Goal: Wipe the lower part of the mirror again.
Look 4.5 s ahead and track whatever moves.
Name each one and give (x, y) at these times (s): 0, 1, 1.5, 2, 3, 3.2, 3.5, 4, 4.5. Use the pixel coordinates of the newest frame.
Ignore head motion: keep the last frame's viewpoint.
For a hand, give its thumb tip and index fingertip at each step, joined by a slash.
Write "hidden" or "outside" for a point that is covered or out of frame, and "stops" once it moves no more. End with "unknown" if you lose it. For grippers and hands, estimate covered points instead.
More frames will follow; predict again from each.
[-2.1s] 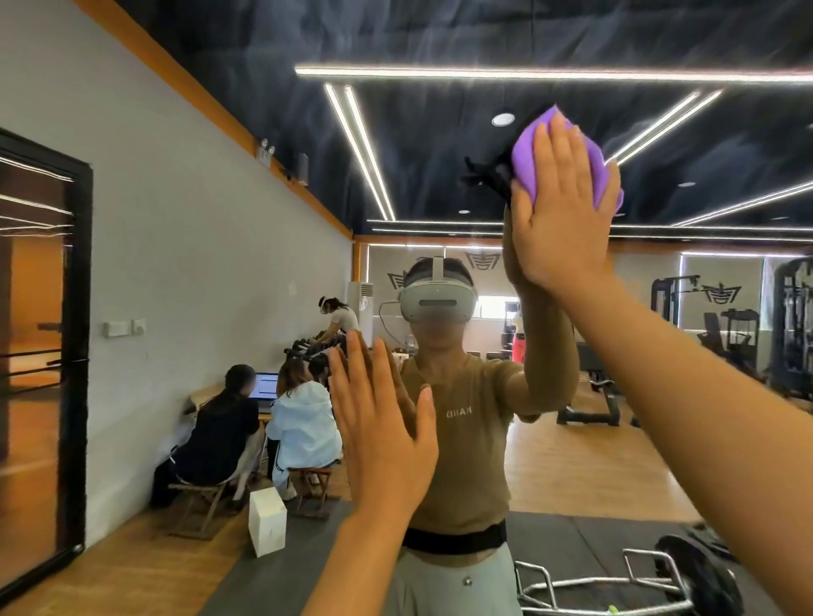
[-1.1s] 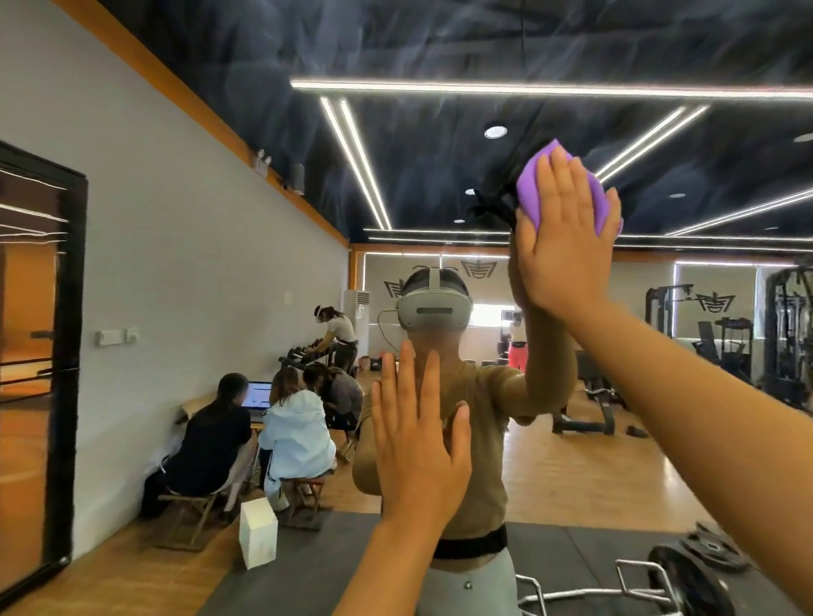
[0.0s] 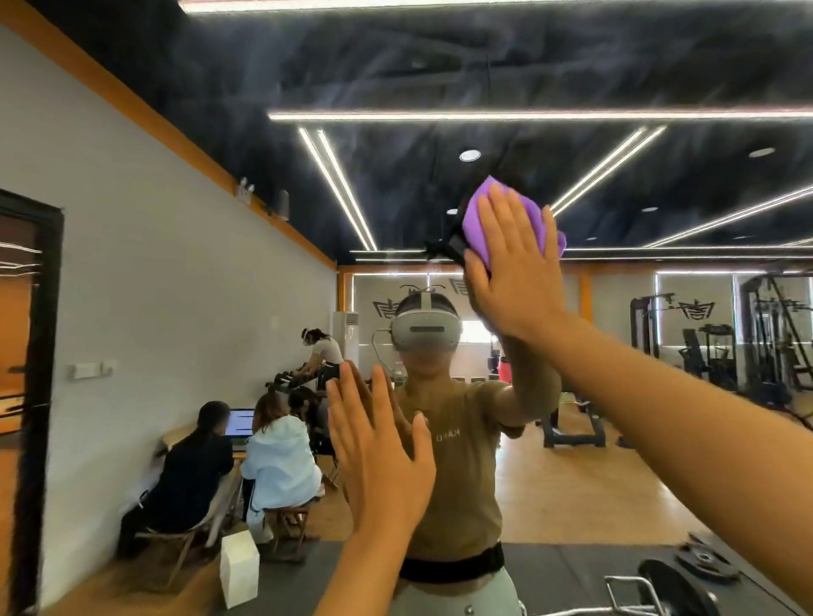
purple cleaning cloth with black trim: (508, 226) (587, 182) (611, 283) (658, 263) (739, 307) (749, 420) (754, 366) (736, 343) (709, 458)
left hand: (419, 414)/(372, 363) (509, 407)/(452, 353) (552, 410)/(504, 356) (583, 393)/(530, 347) (610, 394)/(582, 346) (623, 392)/(585, 344) (642, 420)/(607, 351) (632, 447)/(593, 388) (613, 483)/(570, 420)
right hand: (467, 251)/(481, 204) (552, 205)/(551, 161) (594, 311)/(572, 264) (622, 290)/(624, 239) (706, 334)/(700, 279) (725, 452)/(707, 390) (730, 391)/(708, 336) (697, 369)/(697, 317) (688, 485)/(667, 431)

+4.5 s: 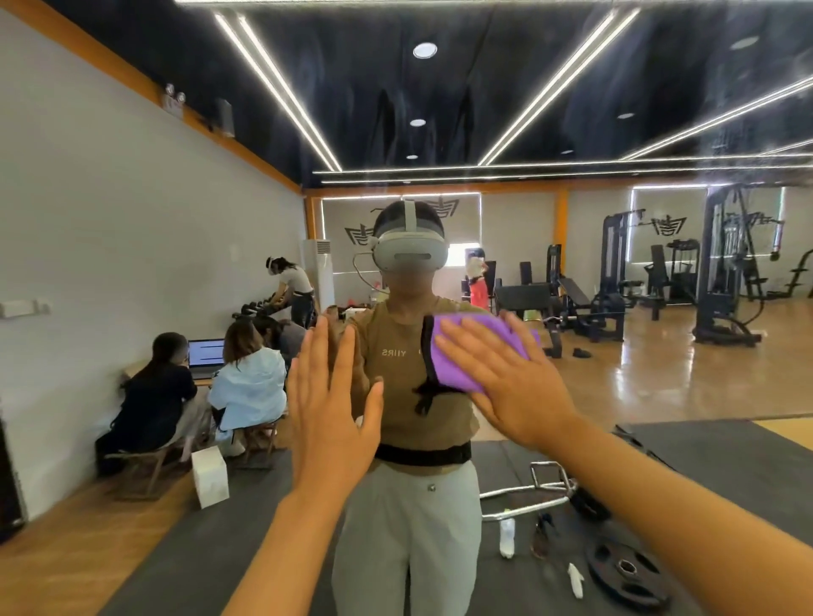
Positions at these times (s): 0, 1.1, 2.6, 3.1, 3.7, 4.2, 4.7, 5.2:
purple cleaning cloth with black trim: (478, 353) (506, 225) (343, 437) (361, 209) (302, 376) (244, 282) (211, 291) (160, 364)
left hand: (376, 380)/(341, 324) (365, 392)/(332, 333) (250, 424)/(227, 369) (226, 427)/(190, 373) (185, 419)/(134, 361) (153, 428)/(109, 366) (144, 432)/(94, 370) (106, 435)/(48, 372)
right hand: (459, 379)/(441, 330) (470, 248)/(472, 195) (344, 469)/(304, 435) (319, 234)/(341, 178) (296, 408)/(258, 364) (212, 314)/(207, 251) (196, 324)/(170, 272) (141, 401)/(113, 350)

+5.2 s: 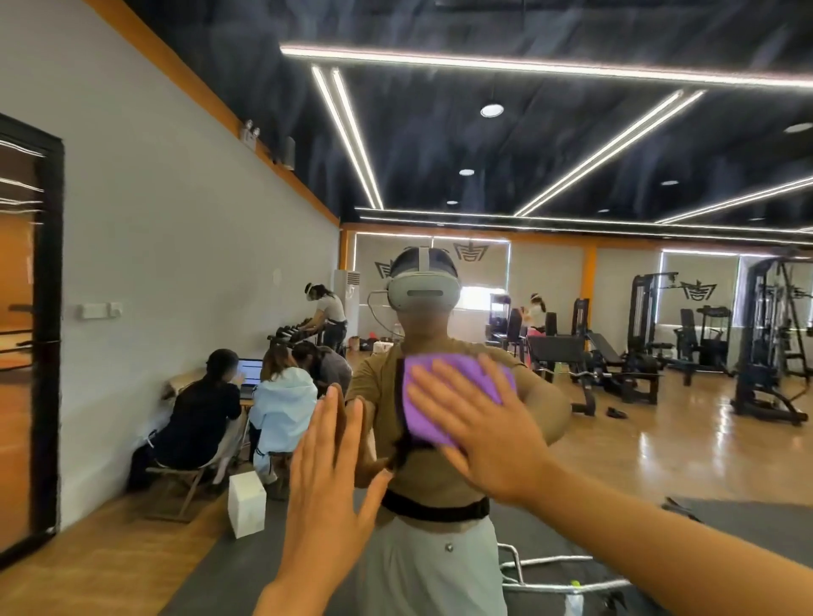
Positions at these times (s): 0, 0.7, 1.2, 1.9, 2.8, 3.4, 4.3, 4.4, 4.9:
purple cleaning cloth with black trim: (456, 399) (419, 237) (358, 415) (355, 422) (424, 460) (509, 321) (590, 283) (591, 304) (623, 435)
left hand: (394, 465)/(352, 395) (327, 453)/(291, 388) (295, 462)/(287, 392) (290, 458)/(252, 395) (343, 496)/(304, 438) (417, 478)/(376, 423) (497, 468)/(448, 419) (506, 465)/(456, 417) (524, 463)/(479, 413)
right hand: (432, 434)/(411, 380) (380, 263)/(388, 211) (355, 447)/(314, 408) (335, 462)/(313, 406) (393, 485)/(400, 431) (477, 336)/(501, 290) (548, 298)/(577, 254) (553, 323)/(583, 279) (580, 452)/(602, 397)

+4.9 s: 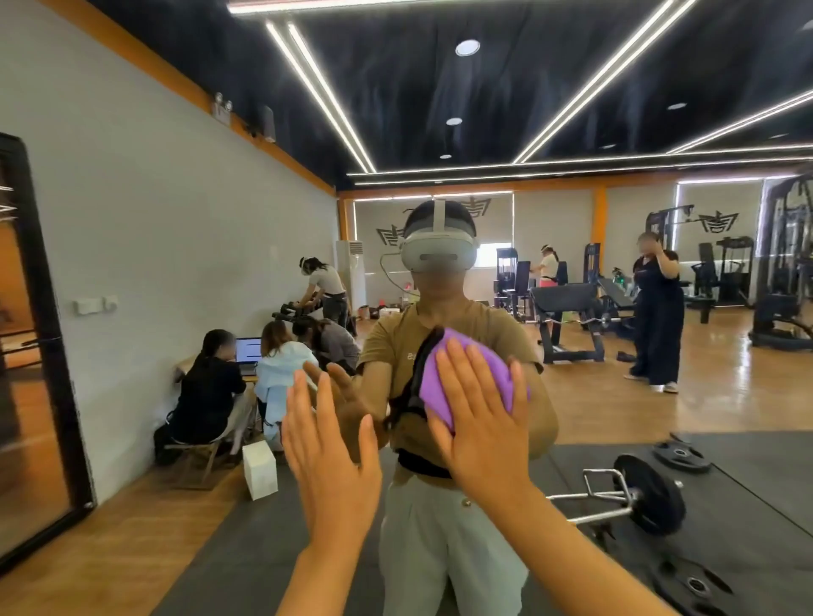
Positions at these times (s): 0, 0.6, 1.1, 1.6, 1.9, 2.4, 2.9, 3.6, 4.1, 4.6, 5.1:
purple cleaning cloth with black trim: (467, 378) (535, 405) (603, 207) (597, 432) (618, 340) (608, 342) (597, 416) (574, 524) (604, 304) (548, 566) (534, 334)
left hand: (370, 413)/(321, 370) (433, 394)/(375, 348) (474, 393)/(411, 342) (513, 391)/(448, 341) (519, 393)/(456, 341) (516, 399)/(455, 345) (494, 443)/(437, 383) (484, 464)/(431, 403) (477, 479)/(424, 416) (461, 491)/(411, 425) (418, 494)/(373, 429)
right hand: (429, 398)/(445, 343) (498, 429)/(504, 374) (564, 228)/(580, 172) (563, 459)/(561, 400) (578, 366)/(575, 307) (565, 367)/(573, 308) (564, 444)/(558, 388) (550, 552)/(538, 501) (565, 325)/(587, 273) (539, 602)/(511, 555) (487, 353)/(506, 301)

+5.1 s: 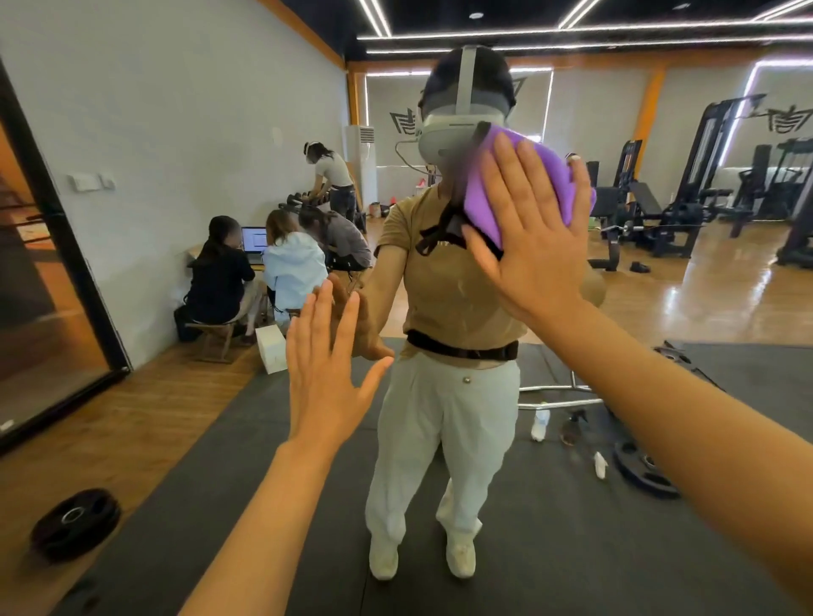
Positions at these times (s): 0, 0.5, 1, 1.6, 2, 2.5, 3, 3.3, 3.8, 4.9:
purple cleaning cloth with black trim: (523, 188) (446, 395) (458, 296) (514, 220) (465, 391) (453, 287) (461, 285) (449, 284) (431, 303) (356, 276)
left hand: (388, 351)/(345, 288) (360, 352)/(316, 290) (358, 353)/(316, 291) (346, 359)/(315, 296) (343, 363)/(315, 301) (337, 364)/(308, 302) (328, 372)/(298, 309) (322, 366)/(296, 306) (304, 368)/(252, 305) (262, 370)/(223, 310)
right hand: (468, 210)/(496, 147) (430, 419)/(408, 376) (418, 315)/(449, 265) (475, 236)/(509, 181) (441, 409)/(447, 362) (425, 310)/(441, 256) (431, 299)/(453, 247) (416, 303)/(437, 251) (407, 323)/(405, 266) (335, 301)/(332, 243)

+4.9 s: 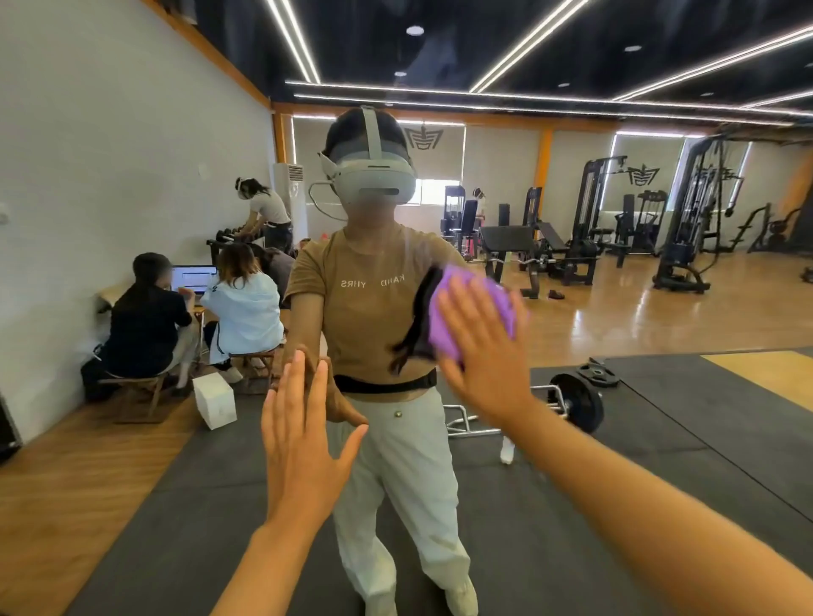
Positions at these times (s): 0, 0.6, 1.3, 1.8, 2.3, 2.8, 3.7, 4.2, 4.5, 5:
purple cleaning cloth with black trim: (467, 314) (478, 202) (420, 309) (398, 419) (468, 238) (455, 312) (412, 260) (307, 372) (296, 199) (327, 388)
left hand: (365, 418)/(314, 356) (349, 426)/(297, 359) (303, 431)/(243, 369) (305, 410)/(243, 355) (307, 413)/(242, 354) (294, 417)/(241, 360) (247, 402)/(199, 346) (224, 416)/(193, 353) (217, 412)/(185, 352) (219, 406)/(183, 353)
right hand: (438, 339)/(446, 283) (439, 229)/(455, 164) (402, 337)/(386, 281) (387, 448)/(363, 404) (443, 260)/(442, 205) (437, 339)/(432, 283) (383, 281)/(408, 227) (299, 398)/(269, 352) (261, 228)/(265, 161) (322, 418)/(288, 374)

